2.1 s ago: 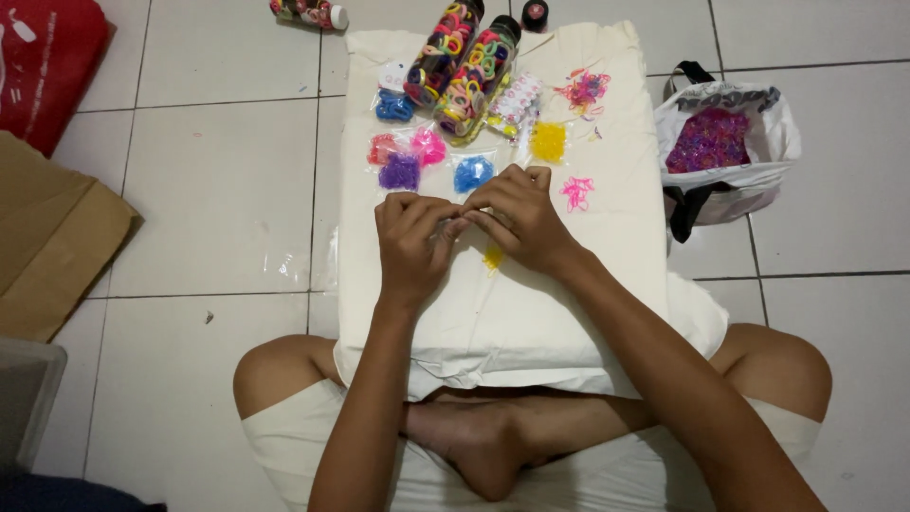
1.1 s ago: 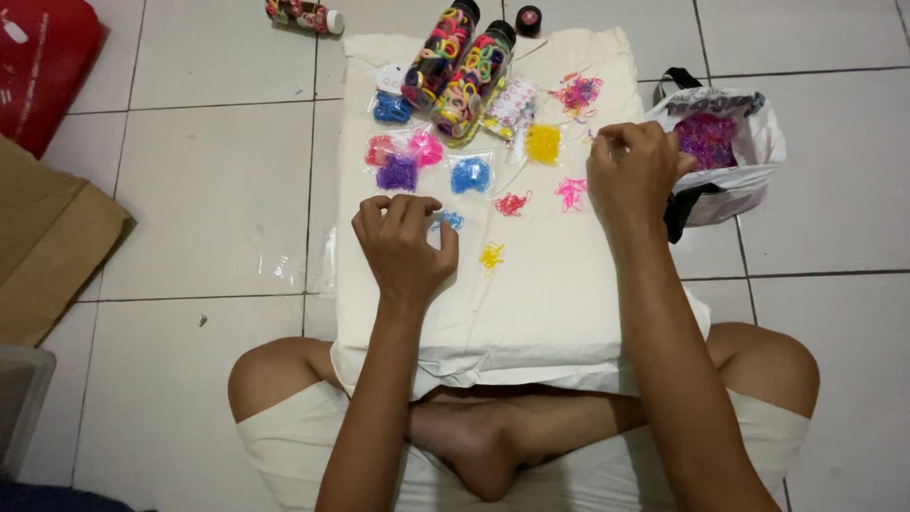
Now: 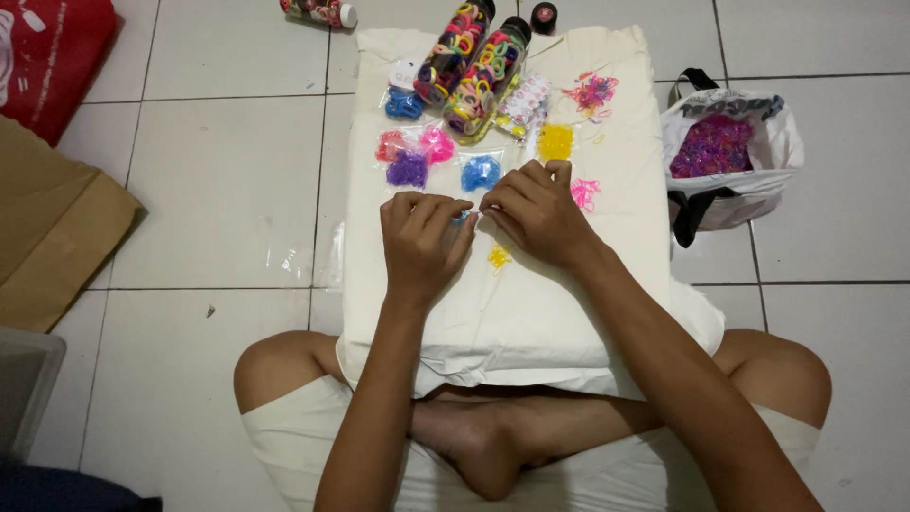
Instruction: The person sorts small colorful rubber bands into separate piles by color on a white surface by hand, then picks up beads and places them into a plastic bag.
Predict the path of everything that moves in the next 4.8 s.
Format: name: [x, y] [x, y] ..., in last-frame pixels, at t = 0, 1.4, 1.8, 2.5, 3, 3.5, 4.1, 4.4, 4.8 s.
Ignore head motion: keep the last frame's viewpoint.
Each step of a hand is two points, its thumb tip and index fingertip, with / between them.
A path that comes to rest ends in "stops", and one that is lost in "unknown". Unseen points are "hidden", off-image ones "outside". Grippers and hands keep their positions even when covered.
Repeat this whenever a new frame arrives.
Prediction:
left hand: [476, 213]/[472, 205] [434, 211]/[427, 195] [434, 212]/[427, 196] [433, 208]/[426, 194] [448, 212]/[446, 197] [432, 205]/[425, 187] [485, 227]/[484, 218] [487, 226]/[481, 223] [411, 205]/[415, 210]
right hand: [483, 206]/[488, 202] [526, 199]/[532, 198] [566, 156]/[562, 153] [595, 134]/[600, 130] [527, 164]/[526, 167] [600, 184]/[600, 177] [494, 210]/[492, 203] [489, 215]/[486, 205] [594, 137]/[600, 119]

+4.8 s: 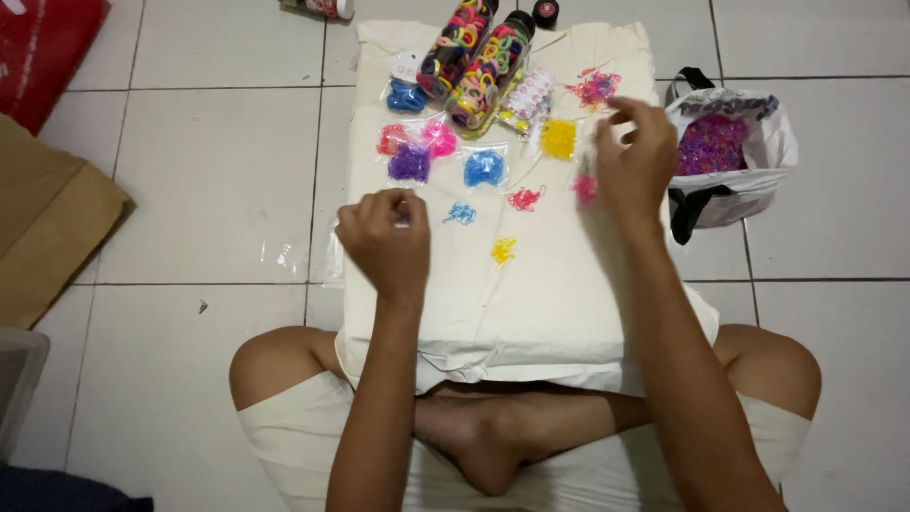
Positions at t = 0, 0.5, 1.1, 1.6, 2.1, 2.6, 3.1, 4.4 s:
left hand: [408, 198]/[412, 203] [404, 197]/[392, 189] [406, 198]/[381, 174] [420, 232]/[401, 183] [421, 216]/[405, 184] [452, 219]/[443, 195] [499, 240]/[496, 202] [446, 206]/[439, 179]
right hand: [592, 133]/[598, 115] [606, 120]/[603, 118] [555, 163]/[548, 157] [561, 163]/[555, 148] [541, 184]/[539, 176] [535, 186]/[532, 178] [533, 183]/[528, 184] [602, 119]/[596, 108]

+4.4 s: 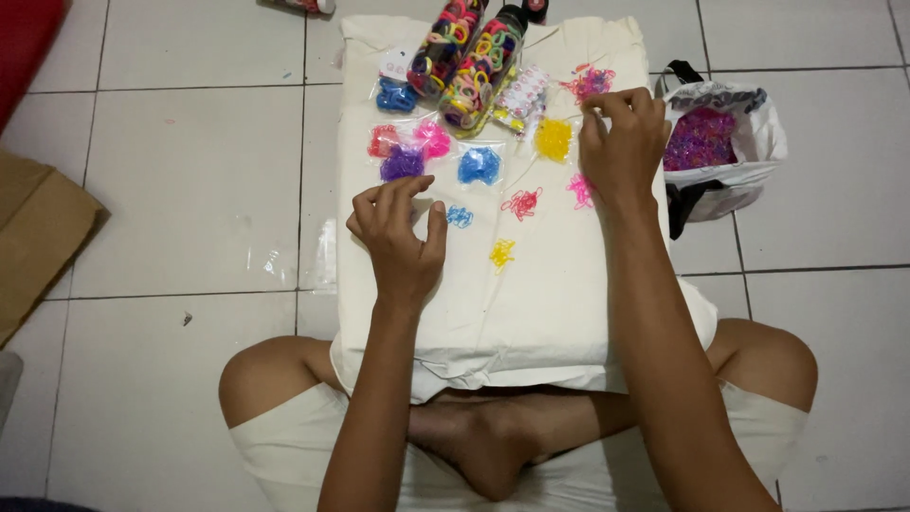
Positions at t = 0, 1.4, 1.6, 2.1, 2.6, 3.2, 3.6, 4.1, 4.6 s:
left hand: [441, 207]/[433, 180] [445, 211]/[437, 185] [446, 211]/[438, 185] [444, 213]/[436, 185] [445, 212]/[436, 185] [443, 210]/[430, 180] [451, 210]/[440, 188] [473, 217]/[468, 214] [390, 209]/[392, 214]
right hand: [594, 115]/[588, 105] [603, 130]/[595, 119] [594, 114]/[587, 96] [595, 121]/[593, 103] [618, 131]/[601, 124] [603, 126]/[600, 127] [515, 180]/[517, 179] [476, 211]/[483, 208] [558, 135]/[558, 107]

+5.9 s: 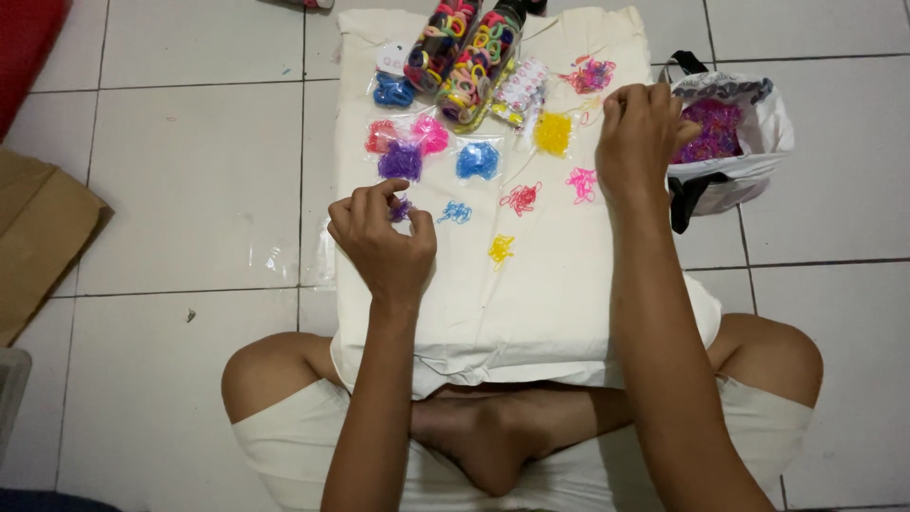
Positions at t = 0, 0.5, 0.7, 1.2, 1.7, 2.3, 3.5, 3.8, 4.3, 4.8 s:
packet of yellow rubber bands: [552, 132] [552, 132] [552, 132] [552, 132] [552, 132] [552, 132] [549, 135] [548, 149] stops
right hand: [611, 100]/[608, 106] [602, 145]/[596, 147] [595, 138]/[593, 130] [513, 180]/[520, 175] [579, 168]/[583, 168] [591, 127]/[590, 125] [533, 156]/[559, 119] [530, 148]/[565, 109] [599, 141]/[601, 135] [576, 155]/[575, 141]

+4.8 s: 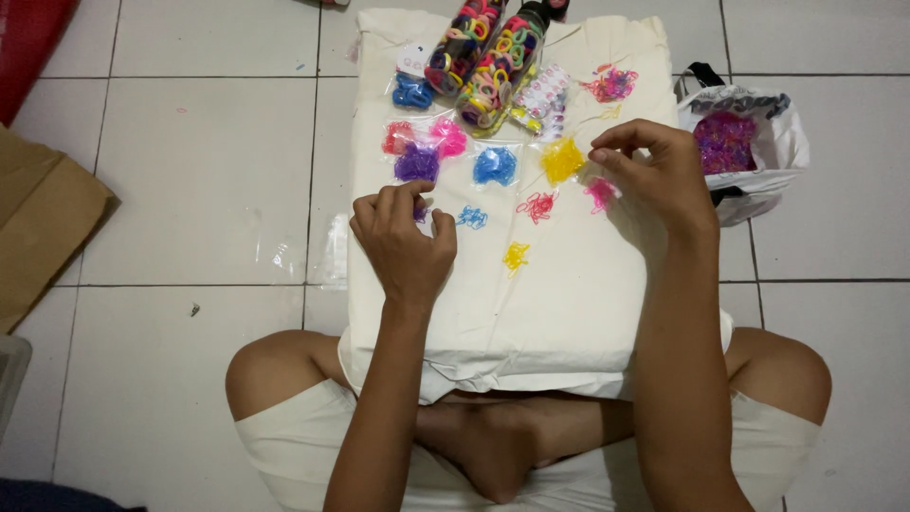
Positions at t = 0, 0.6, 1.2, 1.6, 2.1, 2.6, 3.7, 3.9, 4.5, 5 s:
packet of yellow rubber bands: [562, 159] [562, 159] [562, 159] [563, 160] [581, 154] [580, 157] [570, 136] [559, 137] [563, 151] [563, 151]
left hand: [437, 215]/[434, 191] [437, 215]/[434, 191] [439, 215]/[435, 191] [437, 215]/[434, 190] [438, 217]/[435, 191] [436, 216]/[432, 190] [416, 210]/[382, 172] [387, 205]/[335, 177] [267, 295]/[237, 277] [241, 264]/[208, 263]
right hand: [593, 161]/[593, 147] [572, 191]/[576, 169] [564, 169]/[577, 136] [549, 187]/[557, 142] [564, 165]/[585, 151] [569, 177]/[579, 143] [563, 162]/[572, 119] [567, 144]/[565, 119] [579, 130]/[584, 105] [582, 132]/[587, 114]

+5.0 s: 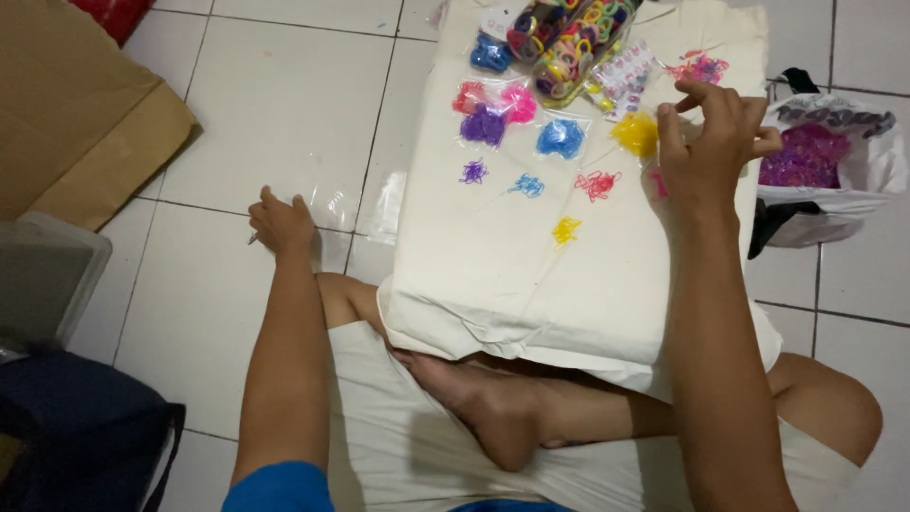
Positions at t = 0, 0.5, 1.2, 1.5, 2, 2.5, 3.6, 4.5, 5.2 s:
small empty clear plastic bag: [321, 203] [304, 194] [315, 189] [324, 197] [440, 186] [639, 256] [634, 324] [623, 306] [565, 281]
left hand: [299, 200]/[270, 194] [290, 206]/[284, 202] [298, 201]/[280, 192] [301, 191]/[302, 194] [441, 200]/[420, 181] [596, 236]/[585, 211] [600, 260]/[577, 274] [609, 272]/[604, 245] [562, 217]/[543, 196]
right hand: [665, 106]/[674, 86] [699, 93]/[705, 81] [680, 94]/[684, 84] [680, 93]/[683, 83] [672, 134]/[677, 130] [645, 288]/[645, 277] [583, 289]/[618, 263] [637, 253]/[647, 249] [579, 244]/[603, 207]

